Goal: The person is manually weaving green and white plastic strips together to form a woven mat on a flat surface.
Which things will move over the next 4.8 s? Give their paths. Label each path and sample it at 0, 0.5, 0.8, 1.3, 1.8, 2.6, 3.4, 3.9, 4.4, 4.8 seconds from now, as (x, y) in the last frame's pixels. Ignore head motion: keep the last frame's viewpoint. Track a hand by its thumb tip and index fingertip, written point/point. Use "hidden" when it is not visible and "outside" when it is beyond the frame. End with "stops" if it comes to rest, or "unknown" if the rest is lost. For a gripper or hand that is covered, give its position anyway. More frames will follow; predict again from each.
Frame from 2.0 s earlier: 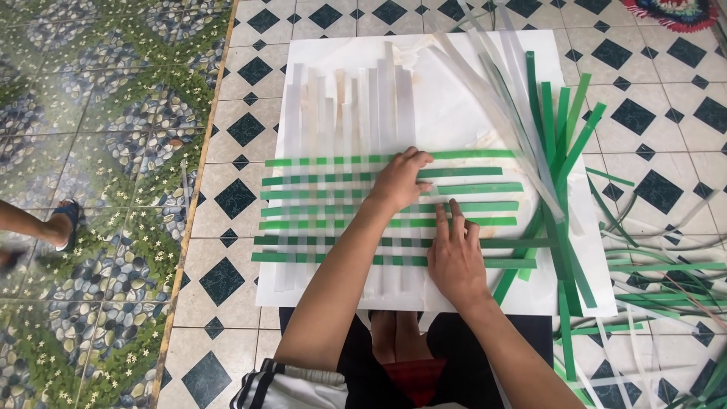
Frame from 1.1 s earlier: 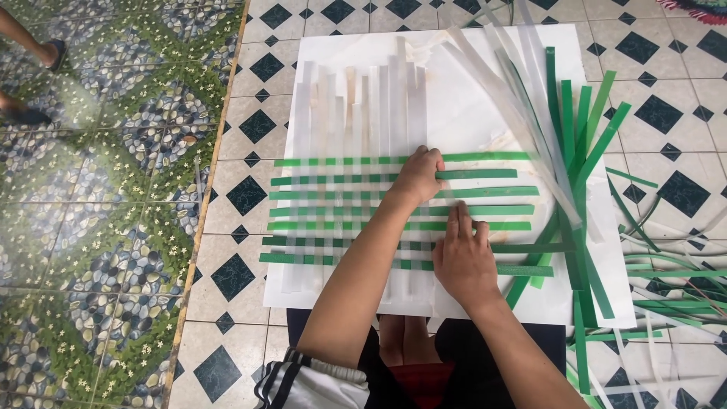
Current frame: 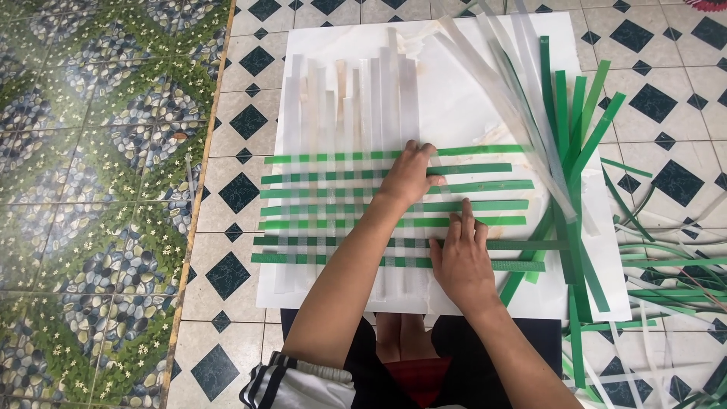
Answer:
translucent white plastic strip: (446, 202) (446, 199) (446, 197) (447, 197) (445, 197) (451, 206) (447, 219) (432, 176) (427, 172) (424, 171)
left hand: (444, 182)/(432, 151) (441, 167)/(423, 144) (431, 152)/(420, 141) (438, 154)/(415, 134) (437, 155)/(413, 135) (429, 163)/(424, 137) (413, 246)/(397, 199) stops
right hand: (431, 244)/(453, 216) (431, 244)/(452, 216) (431, 245)/(454, 216) (431, 245)/(452, 218) (432, 246)/(453, 219) (436, 240)/(452, 213) (484, 360)/(482, 354) (446, 298)/(446, 279) (442, 296)/(447, 282) (436, 285)/(439, 272)

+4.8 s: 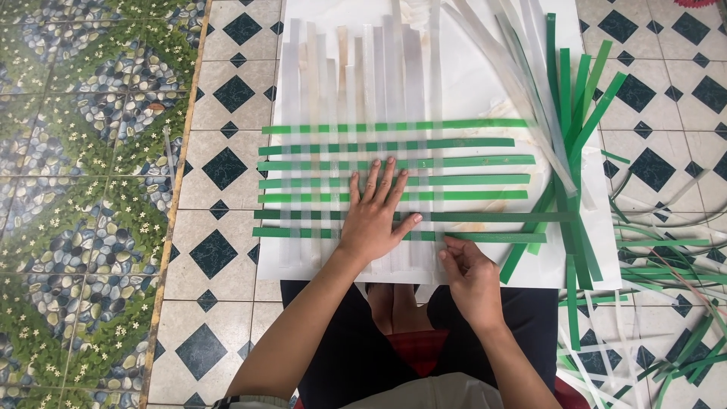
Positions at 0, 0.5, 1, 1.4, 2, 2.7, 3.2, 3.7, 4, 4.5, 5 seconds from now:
left hand: (422, 217)/(407, 172) (422, 218)/(407, 172) (423, 219)/(407, 172) (421, 218)/(406, 171) (419, 216)/(406, 171) (417, 213)/(406, 171) (418, 214)/(407, 173) (435, 233)/(434, 214) (439, 246)/(441, 229) (441, 264)/(441, 231) (440, 271)/(440, 230)
right hand: (446, 256)/(448, 244) (440, 256)/(443, 244) (437, 256)/(443, 245) (461, 251)/(450, 243) (446, 260)/(450, 250) (431, 282)/(441, 233) (448, 258)/(445, 262) (447, 262)/(442, 258) (445, 261)/(439, 249) (441, 263)/(436, 253) (444, 261)/(439, 255)

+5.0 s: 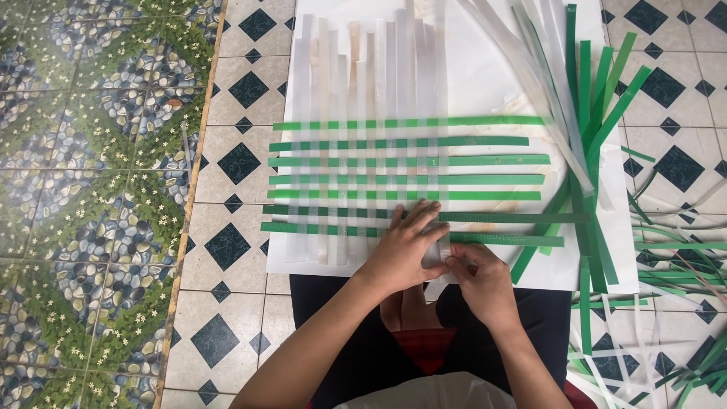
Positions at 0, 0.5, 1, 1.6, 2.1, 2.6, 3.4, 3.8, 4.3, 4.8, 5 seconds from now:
left hand: (448, 270)/(449, 228) (447, 261)/(450, 229) (443, 254)/(450, 228) (446, 246)/(449, 227) (445, 245)/(449, 228) (442, 257)/(449, 229) (436, 252)/(449, 231) (436, 248)/(449, 218) (428, 224)/(414, 182) stops
right hand: (452, 260)/(448, 253) (454, 253)/(451, 249) (454, 246)/(450, 243) (456, 244)/(450, 240) (457, 244)/(451, 241) (456, 259)/(457, 240) (452, 272)/(453, 267) (471, 224)/(472, 215) (462, 160)/(456, 159) (452, 163)/(451, 160) (451, 165)/(451, 160)

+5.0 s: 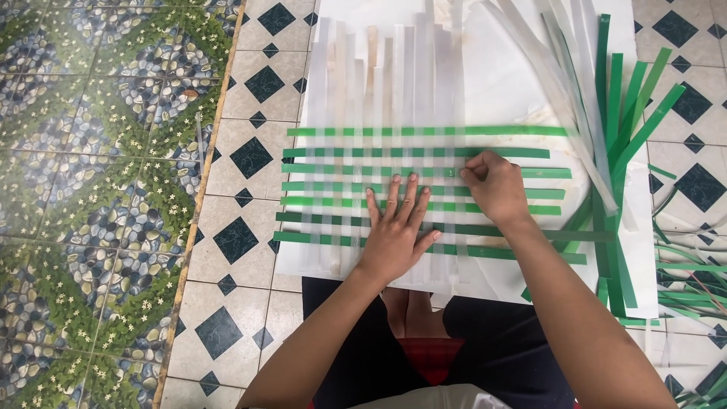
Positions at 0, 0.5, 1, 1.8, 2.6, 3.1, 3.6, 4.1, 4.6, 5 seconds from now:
left hand: (440, 233)/(429, 190) (439, 231)/(429, 189) (440, 233)/(430, 189) (348, 193)/(333, 165) (358, 160)/(327, 129) (365, 168)/(329, 130) (367, 165)/(330, 127) stops
right hand: (467, 173)/(467, 168) (451, 269)/(450, 195) (449, 289)/(453, 195) (448, 289)/(453, 191) (406, 212)/(444, 161) (404, 218)/(438, 162) (412, 177)/(450, 139) (410, 182)/(454, 132) (438, 171)/(478, 122) (585, 167)/(598, 166)

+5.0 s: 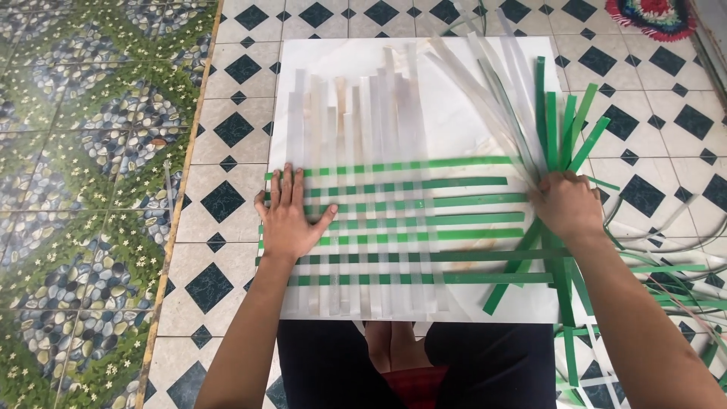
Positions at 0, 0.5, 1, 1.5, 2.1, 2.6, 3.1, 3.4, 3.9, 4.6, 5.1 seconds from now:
translucent white plastic strip: (508, 119) (495, 165) (446, 218) (443, 205) (447, 193) (433, 315) (441, 350) (492, 370) (493, 357) (485, 347) (476, 354)
left hand: (335, 206)/(300, 168) (330, 205)/(301, 175) (331, 204)/(301, 178) (431, 277)/(429, 246) (436, 289)/(428, 249) (417, 262)/(440, 263) (415, 298)/(448, 309) (410, 265)/(418, 260) (450, 286)/(454, 262) (450, 288)/(452, 251) (445, 288)/(453, 264)
right hand: (533, 190)/(545, 188) (517, 224)/(519, 202) (460, 302)/(463, 270) (458, 285)/(460, 266) (465, 287)/(463, 275) outside (447, 379)/(447, 331) (512, 401)/(496, 355) (496, 376)/(495, 339) (487, 354)/(480, 320) (468, 349)/(467, 303)

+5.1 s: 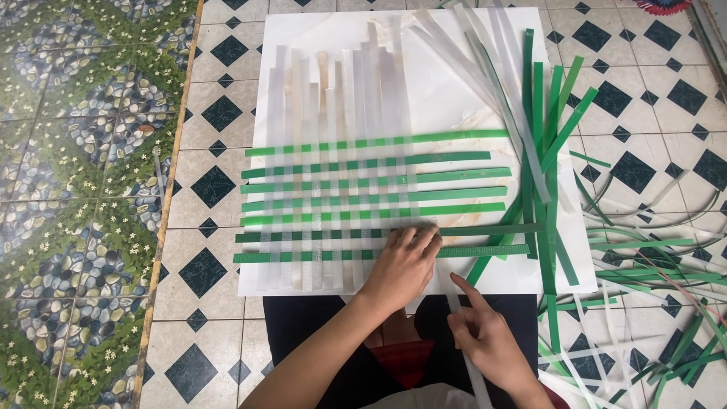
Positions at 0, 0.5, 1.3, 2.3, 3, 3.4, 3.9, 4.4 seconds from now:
translucent white plastic strip: (460, 324) (461, 328) (467, 327) (470, 336) (473, 341) (473, 341) (472, 345) (471, 347)
left hand: (431, 262)/(438, 238) (425, 254)/(432, 244) (425, 220)/(420, 205) (422, 216)/(426, 220) (423, 224)/(424, 207) (423, 219)/(422, 213) (437, 228)/(433, 208) (435, 227)/(428, 209)
right hand: (452, 319)/(452, 276) (441, 260)/(435, 231) (444, 260)/(439, 226) (433, 263)/(441, 233) (437, 260)/(443, 227) (435, 263)/(445, 230) (432, 260)/(438, 234) (432, 258)/(435, 238)

